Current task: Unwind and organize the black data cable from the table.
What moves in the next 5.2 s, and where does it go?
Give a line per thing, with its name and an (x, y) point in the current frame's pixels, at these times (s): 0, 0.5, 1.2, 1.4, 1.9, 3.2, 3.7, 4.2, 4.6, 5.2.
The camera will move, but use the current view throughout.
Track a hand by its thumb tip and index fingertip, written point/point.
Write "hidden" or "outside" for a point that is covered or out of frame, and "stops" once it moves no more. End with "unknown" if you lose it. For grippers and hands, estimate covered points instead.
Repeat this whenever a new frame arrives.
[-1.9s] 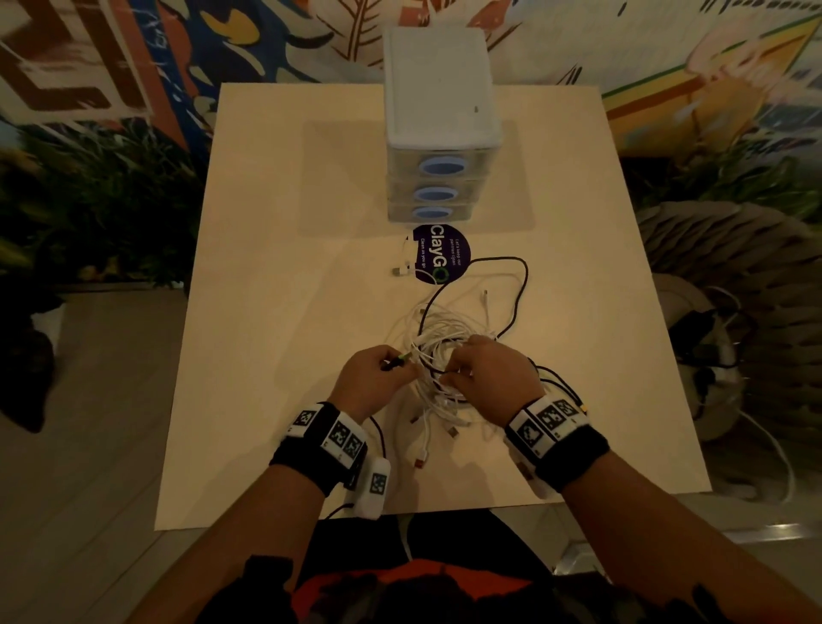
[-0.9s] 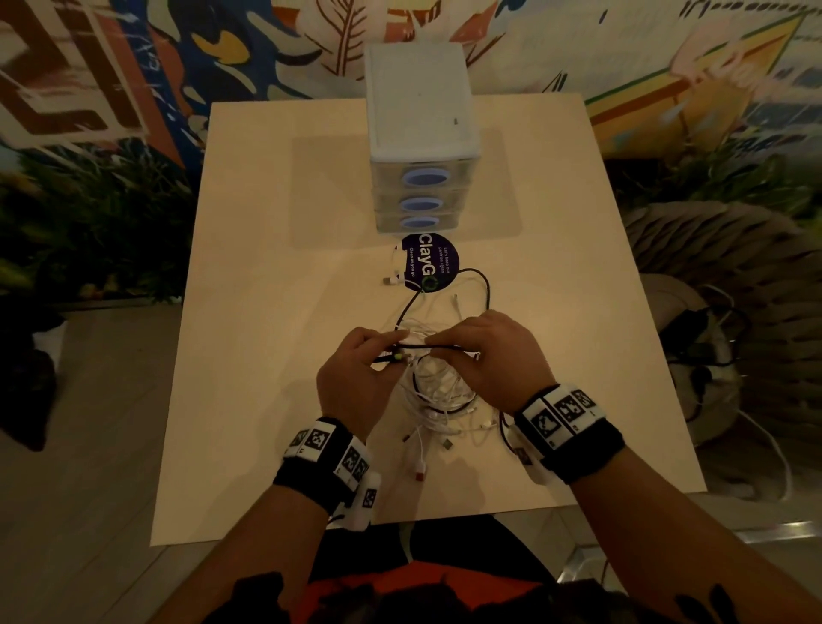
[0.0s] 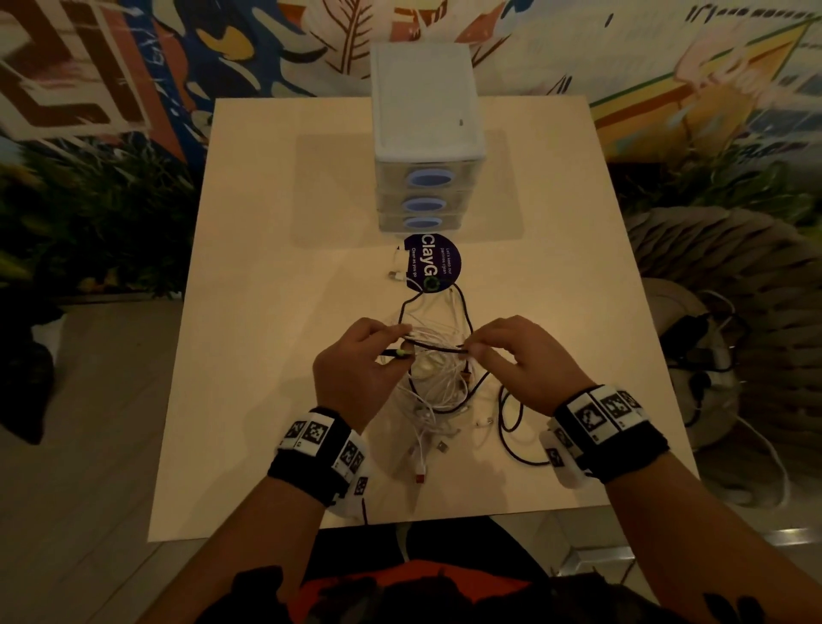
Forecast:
black data cable: (441, 349) (426, 349) (424, 344) (433, 335) (450, 326) (486, 353) (480, 385) (493, 361) stops
left hand: (411, 351)/(409, 327) (391, 347)/(396, 326) (400, 350)/(403, 332) (378, 343)/(382, 327) (424, 353)/(409, 325) (400, 319)/(398, 312) (424, 330)/(417, 315) (413, 338)/(403, 326) (399, 326)/(402, 331) (379, 313)/(381, 318)
right hand: (473, 346)/(463, 354) (449, 356)/(454, 362) (433, 352)/(440, 339) (456, 343)/(450, 335) (478, 318)/(468, 320) (483, 286)/(472, 299) (427, 302)/(440, 338) (458, 279)/(444, 312) (486, 295)/(474, 315) (484, 285)/(471, 299)

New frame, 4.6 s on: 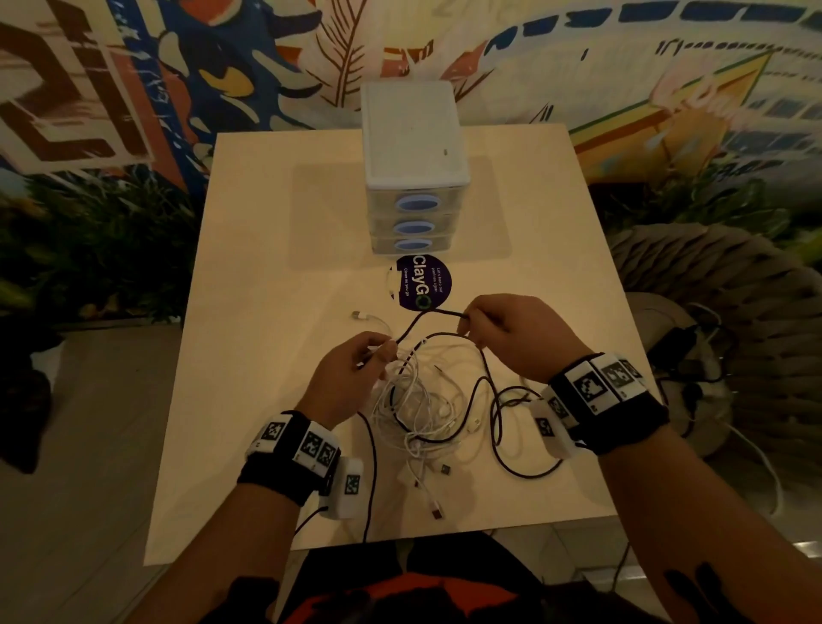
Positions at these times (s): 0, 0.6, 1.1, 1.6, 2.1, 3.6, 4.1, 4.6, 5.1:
black data cable: (484, 373) (484, 376) (491, 378) (494, 373) (487, 367) (474, 386) (461, 357) (456, 350) (457, 342)
tangle of white cables: (421, 404) (416, 402) (442, 411) (433, 396) (433, 396) (417, 396) (409, 376) (396, 367) (420, 372)
left hand: (391, 343)/(395, 348) (372, 331)/(374, 336) (444, 358)/(445, 340) (478, 383)/(483, 401) (478, 366)/(490, 376) (408, 397)/(390, 368) (394, 359)/(381, 374) (408, 372)/(365, 359) (386, 351)/(345, 320)
right hand: (472, 312)/(462, 330) (471, 302)/(459, 316) (539, 258)/(522, 265) (503, 274)/(487, 272) (474, 393)/(481, 388) (480, 316)/(503, 276) (404, 404)/(414, 411) (411, 399)/(410, 386) (455, 354)/(447, 350)

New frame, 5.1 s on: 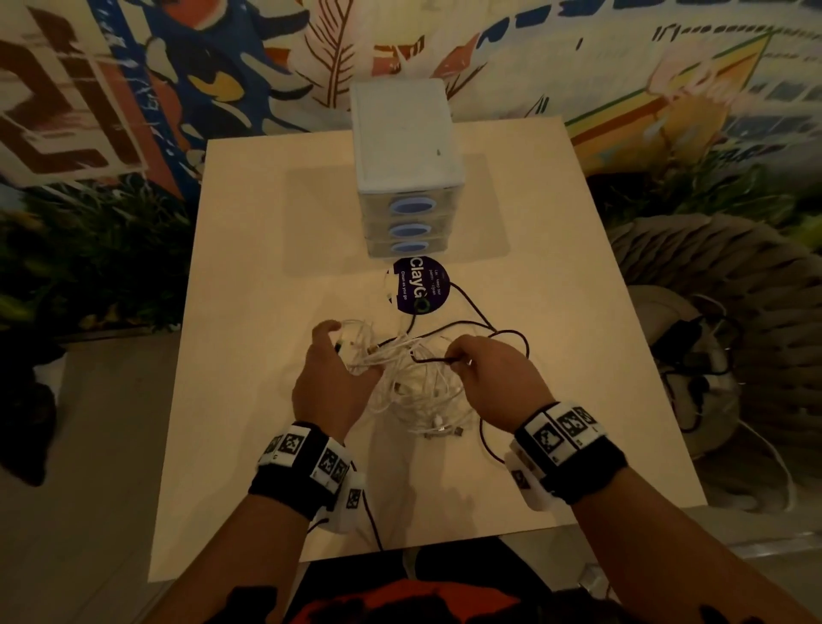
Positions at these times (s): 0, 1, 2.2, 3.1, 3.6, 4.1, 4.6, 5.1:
black data cable: (456, 347) (435, 338) (432, 330) (432, 331) (437, 312) (441, 312) (455, 308) (454, 308)
tangle of white cables: (417, 382) (431, 398) (439, 396) (430, 404) (431, 400) (435, 401) (432, 387) (432, 372)
left hand: (384, 358)/(341, 329) (417, 351)/(415, 342) (426, 354)/(421, 359) (426, 333)/(427, 343) (435, 358)/(439, 344) (431, 350)/(432, 348) (430, 348)/(431, 336) (419, 343)/(419, 326)
right hand: (455, 359)/(446, 356) (426, 344)/(421, 341) (425, 305)/(433, 313) (430, 359)/(429, 334) (440, 294)/(432, 309) (421, 347)/(424, 336) (457, 311)/(449, 307) (440, 324)/(447, 329)

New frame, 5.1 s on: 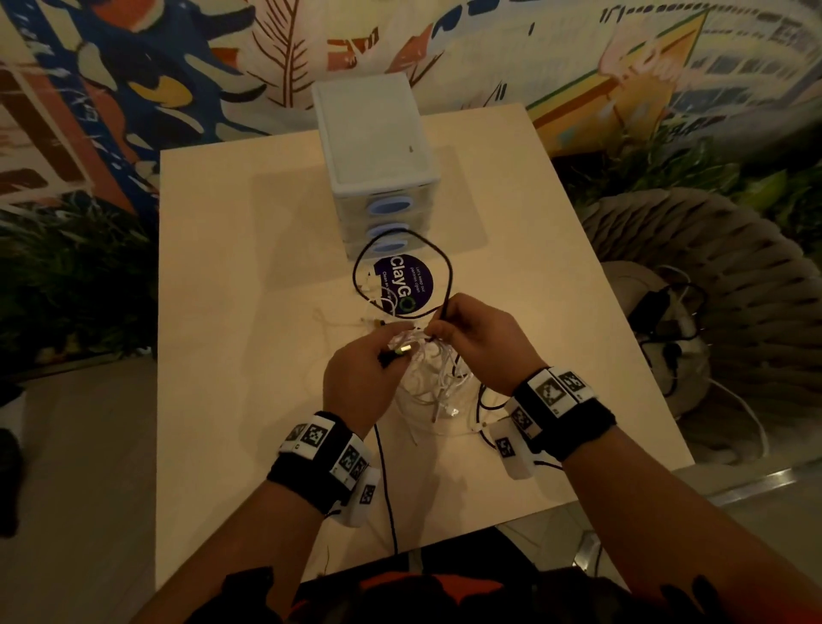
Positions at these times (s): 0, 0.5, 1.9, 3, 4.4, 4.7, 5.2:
black data cable: (444, 306) (490, 317) (445, 307) (473, 322) (489, 307) (498, 286) (501, 337)
tangle of white cables: (430, 373) (415, 361) (451, 392) (489, 363) stops
left hand: (413, 345)/(411, 327) (366, 336)/(364, 358) (422, 328)/(437, 339) (366, 324)/(369, 359) (470, 323)/(461, 283) (470, 325)/(457, 333) (439, 325)/(443, 316)
right hand: (433, 324)/(440, 328) (509, 292)/(503, 297) (405, 364)/(414, 355) (494, 360)/(493, 345) (520, 289)/(516, 289) (531, 280)/(522, 274) (539, 323)/(533, 293)

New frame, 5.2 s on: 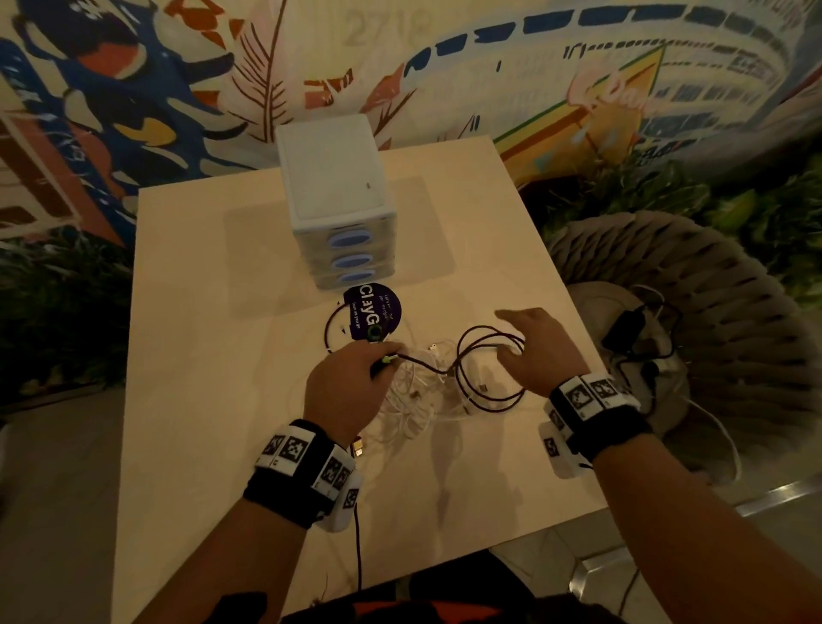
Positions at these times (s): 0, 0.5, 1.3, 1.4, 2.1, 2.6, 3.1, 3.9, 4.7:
black data cable: (460, 364) (414, 342) (405, 360) (413, 342) (414, 367) (412, 351) (446, 367) (468, 364) (458, 357)
left hand: (396, 355)/(401, 345) (387, 359)/(388, 348) (397, 369)/(388, 372) (389, 378)/(381, 375) (389, 376)/(390, 366) (394, 377)/(389, 359) (348, 360)/(348, 374) (377, 381)/(382, 394) (302, 378)/(304, 407)
right hand: (498, 349)/(493, 319) (425, 341)/(424, 345) (409, 345)/(409, 348) (434, 318)/(429, 324) (395, 377)/(404, 377) (421, 351)/(415, 362) (462, 364)/(462, 375) (361, 405)/(382, 412) (468, 312)/(500, 336)

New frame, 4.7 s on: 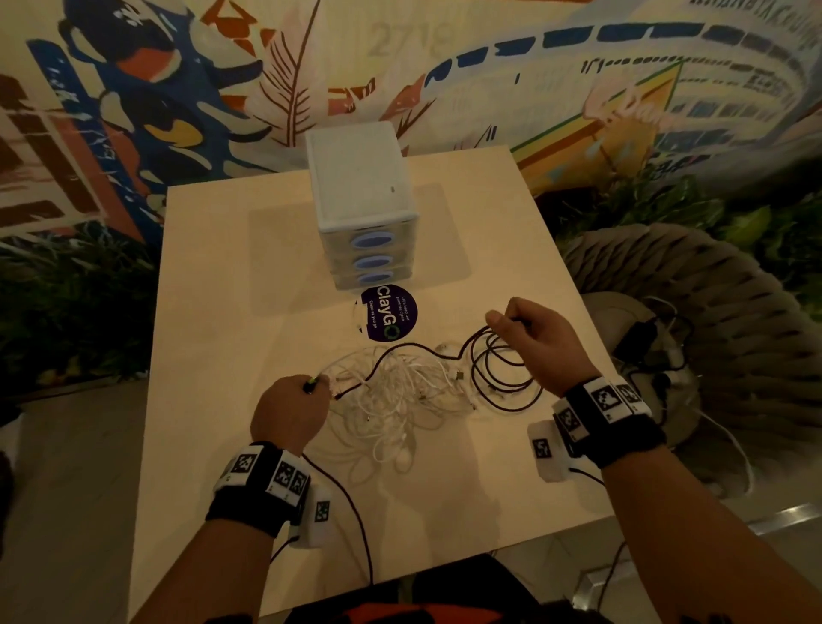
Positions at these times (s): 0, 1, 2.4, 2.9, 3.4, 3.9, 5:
black data cable: (475, 358) (478, 342) (476, 344) (475, 376) (484, 360) (495, 361) (541, 424)
left hand: (321, 374)/(322, 402) (405, 363)/(410, 378) (420, 393)/(412, 355) (426, 388)/(428, 388) (379, 363)/(390, 381) (372, 366)/(383, 384) (416, 390)/(434, 374)
right hand: (488, 312)/(519, 338) (473, 290)/(468, 301) (484, 291)/(464, 329) (491, 350)/(519, 380) (518, 376)/(540, 350) (537, 356)/(542, 365) (537, 429)/(561, 357)

